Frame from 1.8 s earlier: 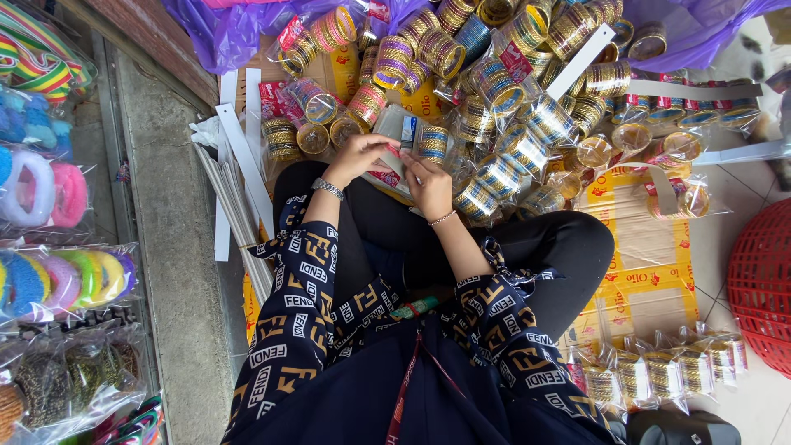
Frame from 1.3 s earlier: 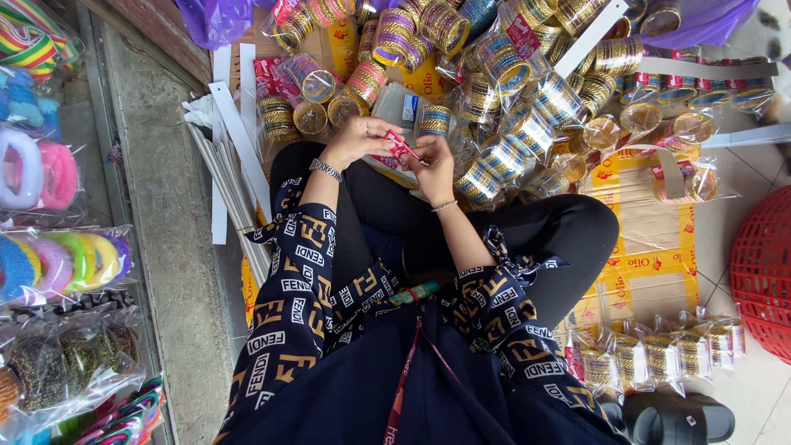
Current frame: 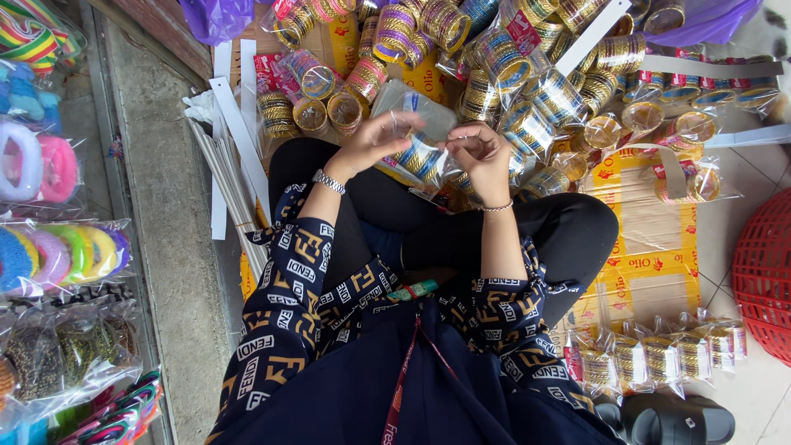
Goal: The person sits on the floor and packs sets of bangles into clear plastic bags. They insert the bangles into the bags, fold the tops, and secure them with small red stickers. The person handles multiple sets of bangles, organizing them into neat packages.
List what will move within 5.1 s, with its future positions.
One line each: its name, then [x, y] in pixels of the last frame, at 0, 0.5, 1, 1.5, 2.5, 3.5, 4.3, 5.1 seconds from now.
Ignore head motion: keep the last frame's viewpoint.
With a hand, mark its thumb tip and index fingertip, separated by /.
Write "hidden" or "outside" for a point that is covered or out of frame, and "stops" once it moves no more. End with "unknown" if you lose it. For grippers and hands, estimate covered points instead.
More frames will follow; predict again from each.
bagged blue and gold bangle set: [418, 161] [411, 165] [405, 188] [404, 197] [405, 193] [398, 208] stops
red header label: hidden hidden hidden hidden hidden [397, 151] [404, 179] [405, 179]
left hand: [414, 141]/[422, 118] [398, 142]/[392, 137] [379, 151]/[394, 139] [370, 156]/[390, 151] [379, 161]/[394, 159] [396, 189]/[397, 179] [392, 175]/[390, 167] [392, 166]/[395, 159]
right hand: [443, 148]/[450, 133] [445, 151]/[444, 142] [439, 156]/[427, 148] [441, 161]/[426, 155] [432, 163]/[425, 155] [398, 142]/[391, 134] [408, 180]/[404, 165] [404, 180]/[401, 168]

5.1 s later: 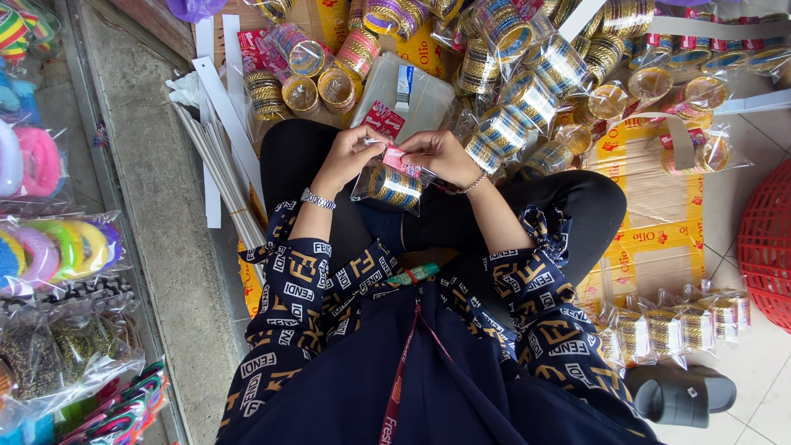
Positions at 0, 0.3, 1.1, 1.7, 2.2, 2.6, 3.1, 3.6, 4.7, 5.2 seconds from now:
bagged blue and gold bangle set: [394, 187] [395, 185] [394, 179] [375, 127] [412, 153] [430, 179] [437, 191] [431, 198] [382, 97] [381, 95]
bagged blue and gold bangle set: [506, 28] [506, 28] [506, 28] [506, 28] [506, 28] [506, 28] [506, 28] [506, 28] [508, 25] [460, 127]
metal stapler with pink tip: hidden hidden hidden [422, 180] [488, 114] [468, 129] [462, 138] [447, 146] [555, 63] [534, 91]
red header label: [400, 159] [399, 157] [395, 154] [361, 106] [412, 134] [431, 159] [435, 172] hidden [361, 80] [362, 71]
left hand: [386, 146]/[389, 139] [393, 156]/[390, 145] [381, 149]/[375, 145] [345, 116]/[339, 118] [402, 139]/[398, 136] [428, 158]/[426, 155] [434, 176]/[430, 170] [436, 179]/[432, 176] [354, 83]/[344, 65] [399, 93]/[389, 58]
right hand: [399, 161]/[395, 148] [398, 155]/[397, 146] [433, 179]/[434, 180] [422, 191]/[422, 171] [480, 108]/[491, 97] [465, 119]/[461, 117] [464, 118]/[455, 126] [446, 127]/[439, 137] [526, 39]/[563, 31] [502, 101]/[500, 111]

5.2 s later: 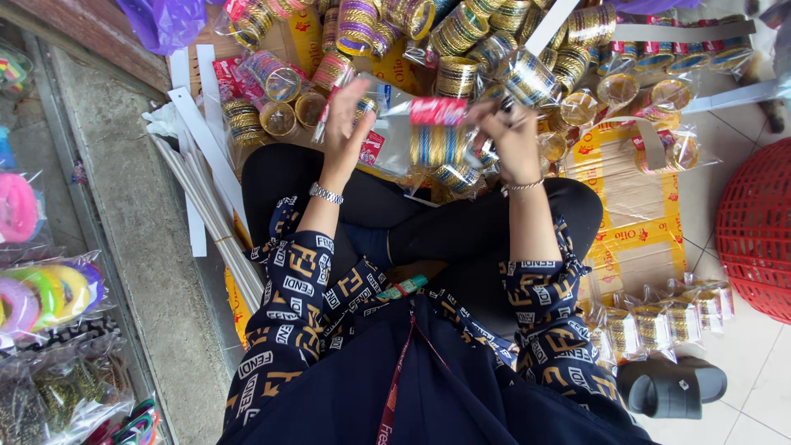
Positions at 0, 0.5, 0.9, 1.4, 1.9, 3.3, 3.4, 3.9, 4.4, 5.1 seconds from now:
bagged blue and gold bangle set: [436, 142] [405, 170] [400, 166] [399, 164] [395, 163] [418, 186] [426, 177] [447, 189] stops
white hanging strip with bangle packs: [498, 121] [498, 121] [496, 111] [500, 126] [478, 146] [448, 180] [443, 184] [446, 202] [451, 217] [442, 230]
metal stapler with pink tip: [504, 105] [514, 113] [567, 84] [572, 90] [555, 102] [484, 140] [487, 142] [500, 150] [555, 113] [488, 123]
left hand: [373, 114]/[361, 80] [400, 153]/[390, 145] [384, 144]/[380, 139] [382, 143]/[376, 138] [381, 139]/[369, 139] [424, 141]/[407, 126] [434, 135]/[418, 124] [447, 152]/[429, 149] [443, 139]/[441, 123] [444, 147]/[444, 132]
right hand: [475, 116]/[473, 127] [488, 109]/[488, 120] [547, 73]/[539, 78] [549, 93]/[551, 91] [526, 109]/[542, 111] [445, 149]/[459, 142] [459, 151]/[471, 162] [458, 169]/[464, 161] [525, 121]/[537, 92] [463, 145]/[482, 125]

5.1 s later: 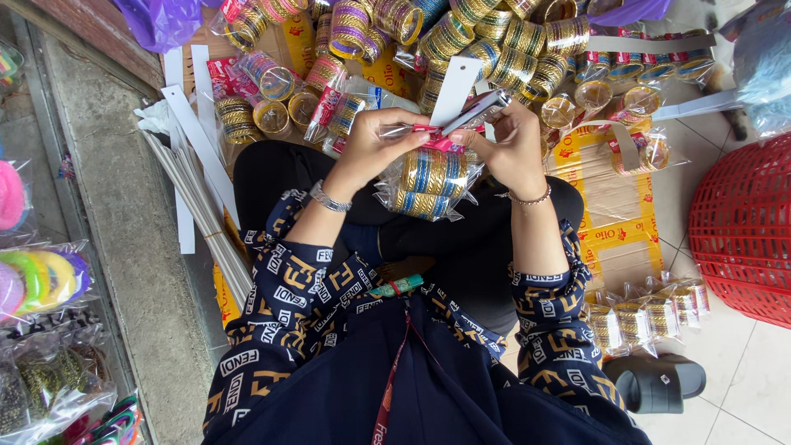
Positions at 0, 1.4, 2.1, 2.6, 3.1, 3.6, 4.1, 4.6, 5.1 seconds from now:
bagged blue and gold bangle set: [434, 172] [416, 183] [412, 198] [416, 187] [412, 187] [414, 187] [417, 189] [416, 196] [416, 196]
bagged blue and gold bangle set: [267, 77] [266, 75] [392, 177] [419, 138] [419, 144] [420, 144] [426, 148] [428, 155] [427, 155]
white hanging strip with bangle packs: [431, 173] [408, 178] [406, 192] [412, 181] [410, 181] [411, 179] [413, 184] stops
metal stapler with pink tip: [472, 115] [486, 136] [482, 126] [480, 137] [551, 81] [466, 66] [467, 72] [453, 31] [444, 29]
left hand: [432, 136]/[432, 123] [242, 72]/[238, 99] [383, 126]/[384, 87] [413, 84]/[393, 81] [411, 86]/[389, 86] [416, 92]/[415, 77] [433, 112]/[425, 85] [432, 103]/[424, 82] [432, 105]/[424, 83]
right hand: [450, 135]/[466, 116] [446, 149]/[450, 146] [446, 152]/[447, 144] [448, 156]/[463, 151] [528, 94]/[538, 56] [440, 90]/[460, 57] [432, 89]/[455, 72] [437, 49]/[480, 44] [428, 48]/[464, 29]

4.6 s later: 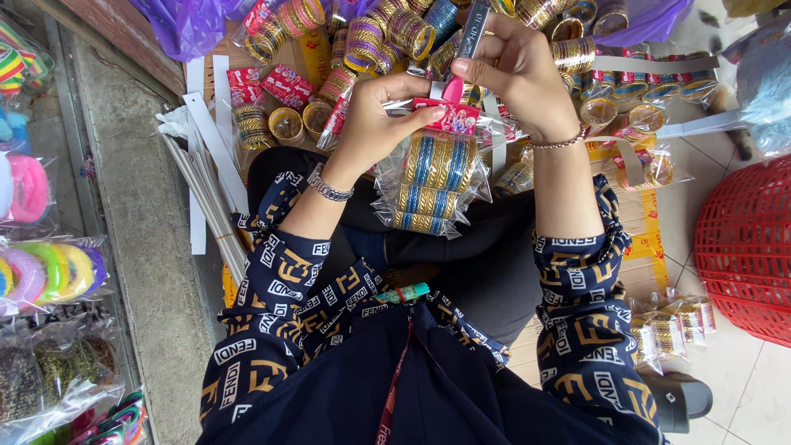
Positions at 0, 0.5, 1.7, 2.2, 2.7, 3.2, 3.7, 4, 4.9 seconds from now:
bagged blue and gold bangle set: hidden hidden [380, 128] [367, 130] [364, 128] stops
white hanging strip with bangle packs: [429, 192] [430, 192] [532, 234] [683, 262] [782, 281] [625, 279] [629, 270] stops
metal stapler with pink tip: [467, 47] [459, 45] [745, 245] hidden hidden hidden [607, 271] [478, 173] [398, 167]
red header label: [335, 120] [335, 120] hidden [351, 114] [349, 113] [347, 114] [342, 116] stops
left hand: [445, 114]/[439, 94] [445, 116]/[438, 95] [388, 125]/[383, 95] [353, 130]/[351, 123] [350, 131]/[349, 124] [349, 132]/[348, 124] [350, 139]/[345, 124] [363, 152]/[358, 136] [364, 153]/[358, 139]
right hand: [452, 64]/[492, 60] [443, 62]/[478, 45] [663, 228]/[678, 222] unknown

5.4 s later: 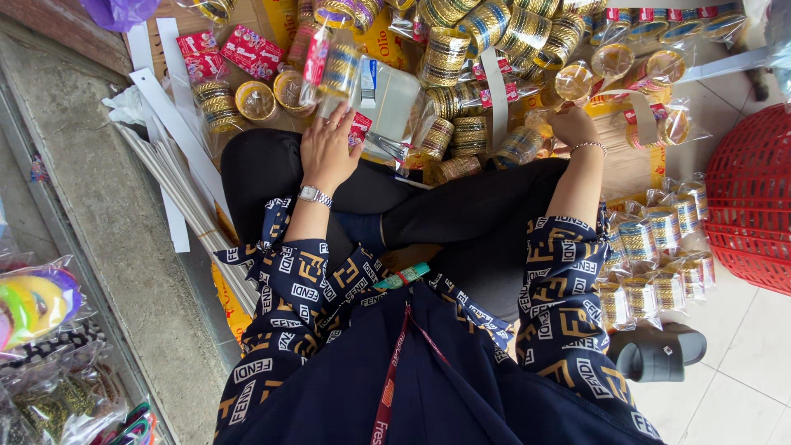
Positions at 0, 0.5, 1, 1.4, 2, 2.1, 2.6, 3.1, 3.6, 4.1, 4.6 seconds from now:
empty clear plastic bag: hidden hidden [424, 121] [420, 87] [408, 113] [408, 115] [394, 126] [302, 176] [299, 172] [380, 129] [392, 138]
pink and gold bangle set: [292, 91] [292, 91] [292, 91] [292, 91] [292, 91] [292, 91] [292, 91] [292, 91] [298, 107] [449, 109] [446, 137]
left hand: [361, 146]/[354, 111] [390, 147]/[387, 128] [394, 153]/[388, 140] [383, 111]/[379, 96] [366, 105]/[364, 98] [365, 105]/[364, 98] [380, 125]/[414, 140] [275, 159]/[262, 129] [277, 164]/[267, 148] [336, 129]/[336, 122] [355, 137]/[359, 133]
right hand: [540, 120]/[548, 122] [549, 106]/[561, 113] [432, 120]/[436, 120] [473, 99]/[472, 95] [456, 109]/[454, 108] [454, 110]/[452, 107] [416, 133]/[416, 124] [315, 132]/[302, 100] [309, 122]/[308, 116] [480, 114]/[478, 113] [471, 140]/[474, 99]

